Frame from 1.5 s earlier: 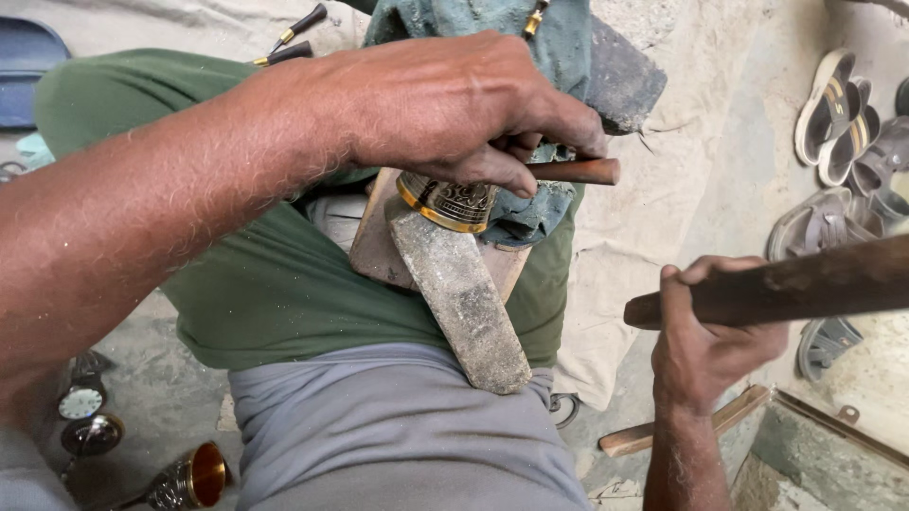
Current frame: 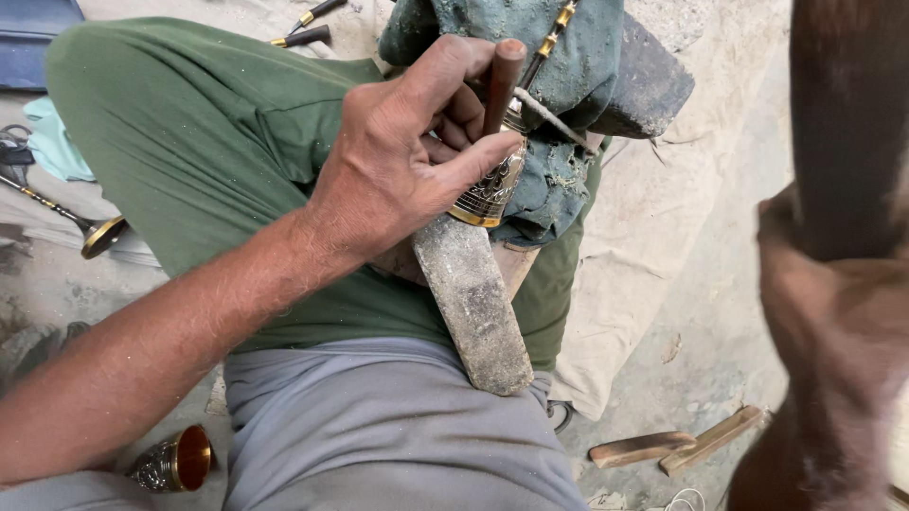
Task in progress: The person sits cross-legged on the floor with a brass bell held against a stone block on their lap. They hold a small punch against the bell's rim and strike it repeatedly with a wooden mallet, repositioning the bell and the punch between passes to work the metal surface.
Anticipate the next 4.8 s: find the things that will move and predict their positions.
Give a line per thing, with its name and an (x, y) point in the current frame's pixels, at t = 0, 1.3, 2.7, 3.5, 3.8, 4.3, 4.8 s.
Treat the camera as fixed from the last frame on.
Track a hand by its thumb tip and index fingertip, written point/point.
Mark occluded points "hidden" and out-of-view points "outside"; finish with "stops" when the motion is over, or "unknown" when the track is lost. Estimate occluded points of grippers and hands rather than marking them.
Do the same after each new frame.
wooden mallet stick: (849, 135) (819, 188) (777, 190) (756, 244) (755, 249) (645, 308) (648, 312)
small brown-handled punch: (500, 92) (528, 73) (544, 121) (553, 135) (543, 78) hidden hidden
engraved brass bell with stem: (491, 182) (491, 182) (491, 182) (491, 182) (491, 182) (445, 144) (443, 150)
left hand: (513, 142)/(501, 62) (519, 125)/(548, 38) (524, 161)/(561, 94) (531, 175)/(566, 119) (510, 135)/(543, 70) (460, 194)/(433, 92) (416, 180)/(441, 86)
right hand: (780, 218)/(797, 214) (735, 192)/(811, 129) (686, 223)/(716, 191) (681, 237)/(718, 222) (634, 252)/(664, 241) (515, 261)/(546, 255) (512, 263)/(544, 254)

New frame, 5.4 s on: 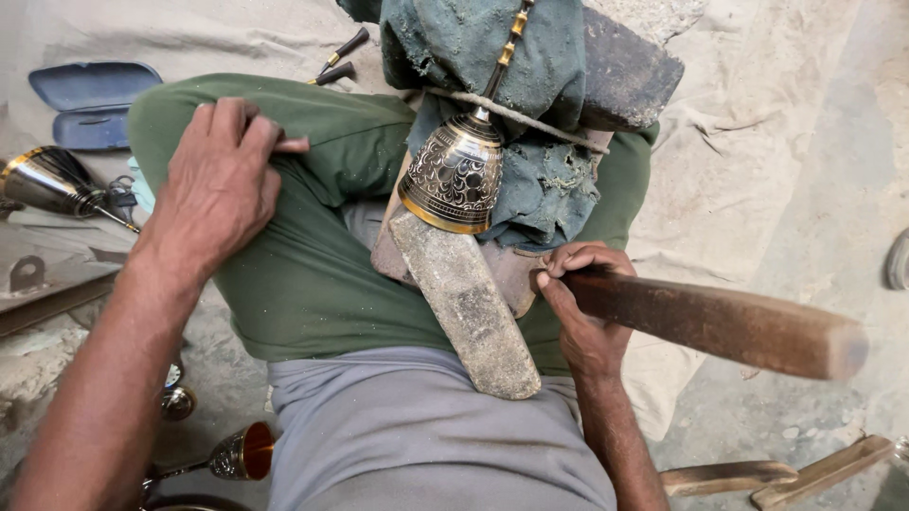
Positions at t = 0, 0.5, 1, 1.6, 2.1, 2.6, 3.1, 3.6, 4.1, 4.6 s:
wooden mallet stick: (703, 315) (698, 311) (710, 336) (776, 193) (725, 175) (711, 180) (762, 192) (730, 238) (775, 252) (728, 228)
small brown-handled punch: (288, 145) (413, 129) (468, 78) (539, 110) (553, 118) (556, 122) (568, 137) (560, 173) (560, 171) (570, 177)
left hand: (265, 166)/(276, 136) (422, 176)/(421, 140) (481, 138)/(491, 79) (531, 159)/(541, 83) (527, 165)/(555, 90) (525, 166)/(549, 101) (540, 179)/(566, 116) (529, 217)/(572, 154) (531, 208)/(562, 148) (530, 210)/(572, 149)
right hand: (538, 278)/(571, 264) (531, 277)/(564, 263) (562, 286)/(602, 275) (667, 281)/(711, 237) (722, 265)/(763, 187) (724, 268)/(760, 222) (716, 280)/(751, 240) (669, 288)/(693, 248) (652, 318)/(696, 277) (667, 315)/(715, 287)

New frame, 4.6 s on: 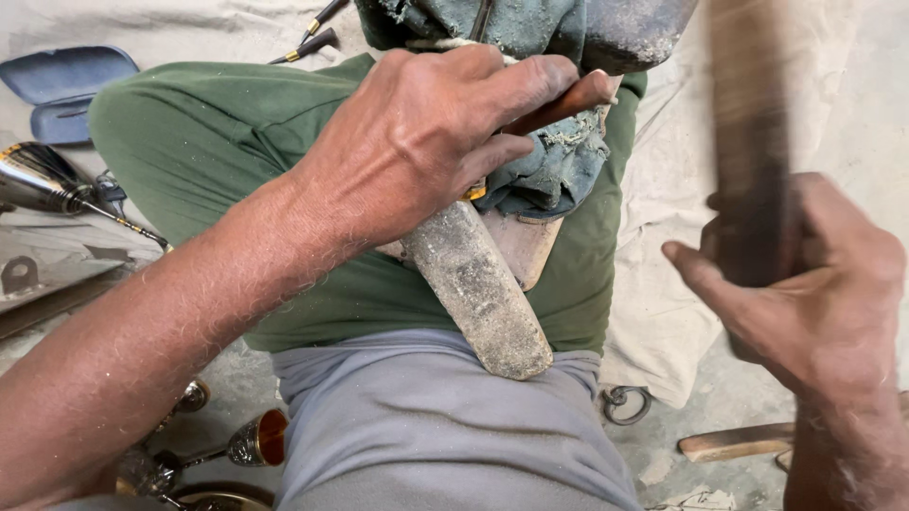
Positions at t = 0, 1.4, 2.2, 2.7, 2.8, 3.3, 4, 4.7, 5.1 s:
wooden mallet stick: (750, 156) (813, 194) (728, 214) (720, 230) (820, 281) (803, 254) (702, 246) (833, 264) (730, 242)
small brown-handled punch: (562, 105) (563, 122) (563, 129) (569, 141) (570, 144) (576, 154) (576, 158) (587, 158) (572, 98)
left hand: (520, 150)/(562, 69) (534, 145)/(603, 87) (538, 164)/(596, 109) (526, 173)/(578, 116) (531, 176)/(579, 117) (534, 196)/(611, 134) (531, 180)/(595, 127) (534, 171)/(572, 129) (535, 160)/(613, 79)
right hand: (681, 260)/(735, 225) (654, 268)/(691, 253) (641, 288)/(674, 265) (642, 300)/(672, 285) (666, 284)/(690, 277) (663, 297)/(701, 293) (647, 310)/(676, 296) (686, 298)/(712, 291) (640, 281)/(663, 275)

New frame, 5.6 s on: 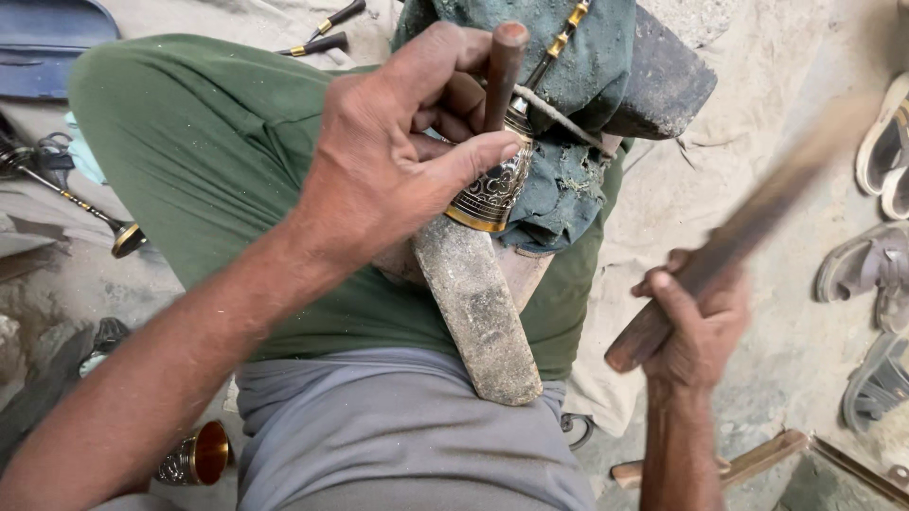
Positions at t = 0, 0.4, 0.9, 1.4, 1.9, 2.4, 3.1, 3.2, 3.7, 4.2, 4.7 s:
wooden mallet stick: (746, 230) (828, 96) (751, 87) (798, 75) (899, 78) (868, 50) (756, 34) outside outside (825, 37) outside
small brown-handled punch: (501, 81) (527, 88) (538, 86) (537, 79) (526, 73) (517, 67) (506, 61) stops
left hand: (505, 144)/(500, 55) (528, 139)/(528, 56) (533, 136)/(537, 47) (532, 135)/(531, 50) (527, 129)/(522, 34) (523, 124)/(513, 26) (516, 119)/(501, 29) (520, 116)/(507, 18) (517, 112)/(498, 22) stops
right hand: (660, 278)/(709, 237) (772, 215)/(822, 160) (819, 184)/(851, 123) (835, 164)/(862, 95) (839, 157)/(853, 112) (848, 142)/(863, 120) (857, 127)/(899, 46) (840, 106)/(873, 24) (834, 128)/(860, 72) (825, 121)/(843, 76) (826, 109)/(839, 73)

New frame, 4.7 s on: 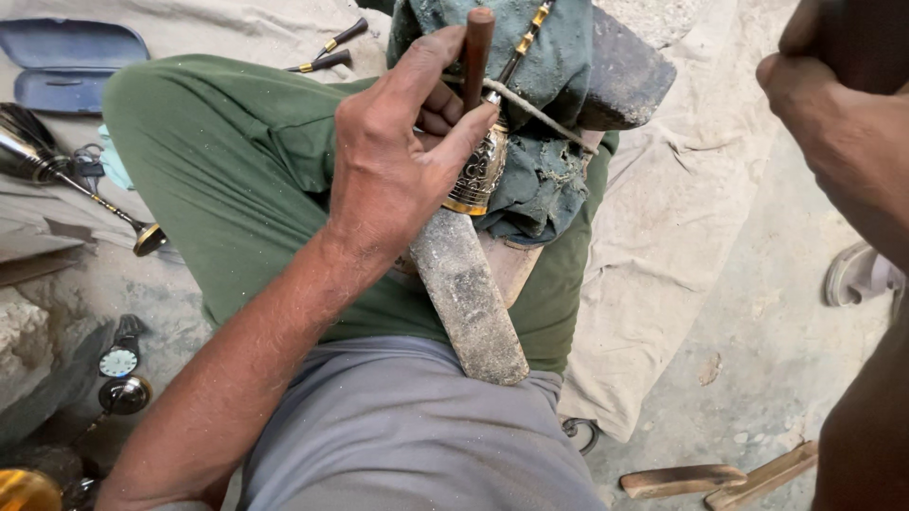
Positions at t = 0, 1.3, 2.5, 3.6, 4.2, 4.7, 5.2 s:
wooden mallet stick: (866, 40) (797, 60) (843, 76) (866, 104) (781, 157) (794, 155) (777, 125)
small brown-handled punch: (474, 62) (464, 72) (444, 87) (465, 99) (465, 73) (470, 95) (489, 110)
left hand: (489, 112)/(463, 29) (485, 111)/(453, 63) (479, 122)/(436, 84) (490, 128)/(458, 84) (484, 120)/(466, 43) (501, 134)/(467, 86) (504, 145)/(490, 89)
right hand: (784, 106)/(794, 73) (790, 145)/(784, 138) (786, 163)/(788, 169) (784, 176)/(800, 170) (685, 202)/(735, 126) (744, 239)/(759, 225) (754, 178)/(761, 168)

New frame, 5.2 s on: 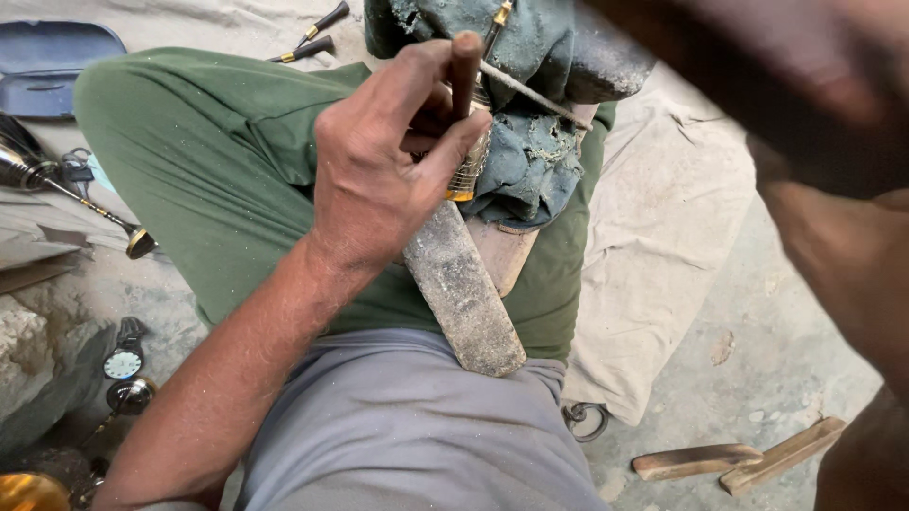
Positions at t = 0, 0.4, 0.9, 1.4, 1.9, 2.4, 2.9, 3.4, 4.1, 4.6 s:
wooden mallet stick: (781, 78) (714, 81) (767, 192) (782, 180) (686, 160) (651, 143) (563, 112) (766, 212) (818, 140) (710, 176)
small brown-handled punch: (463, 80) (470, 85) (530, 88) (539, 106) (545, 109) (405, 60) (417, 112) (522, 67) (542, 95) (546, 102)
engraved brass bell with stem: (470, 162) (470, 162) (470, 162) (470, 162) (470, 162) (470, 162) (438, 140) (453, 177) stops
left hand: (483, 118)/(461, 56) (485, 112)/(467, 61) (515, 141)/(540, 47) (513, 151)/(556, 85) (519, 135)/(558, 87) (410, 110)/(399, 58) (408, 153)/(414, 89) (502, 129)/(519, 41) (523, 126)/(544, 62) (523, 141)/(563, 64)
right hand: (757, 139)/(765, 127) (764, 135)/(789, 103) (668, 244)/(713, 199) (661, 216)/(699, 194) (656, 258)/(687, 243) (582, 249)/(601, 230) (505, 203)/(519, 143) (635, 274)/(686, 208) (685, 251)/(736, 223) (689, 270)/(718, 238)

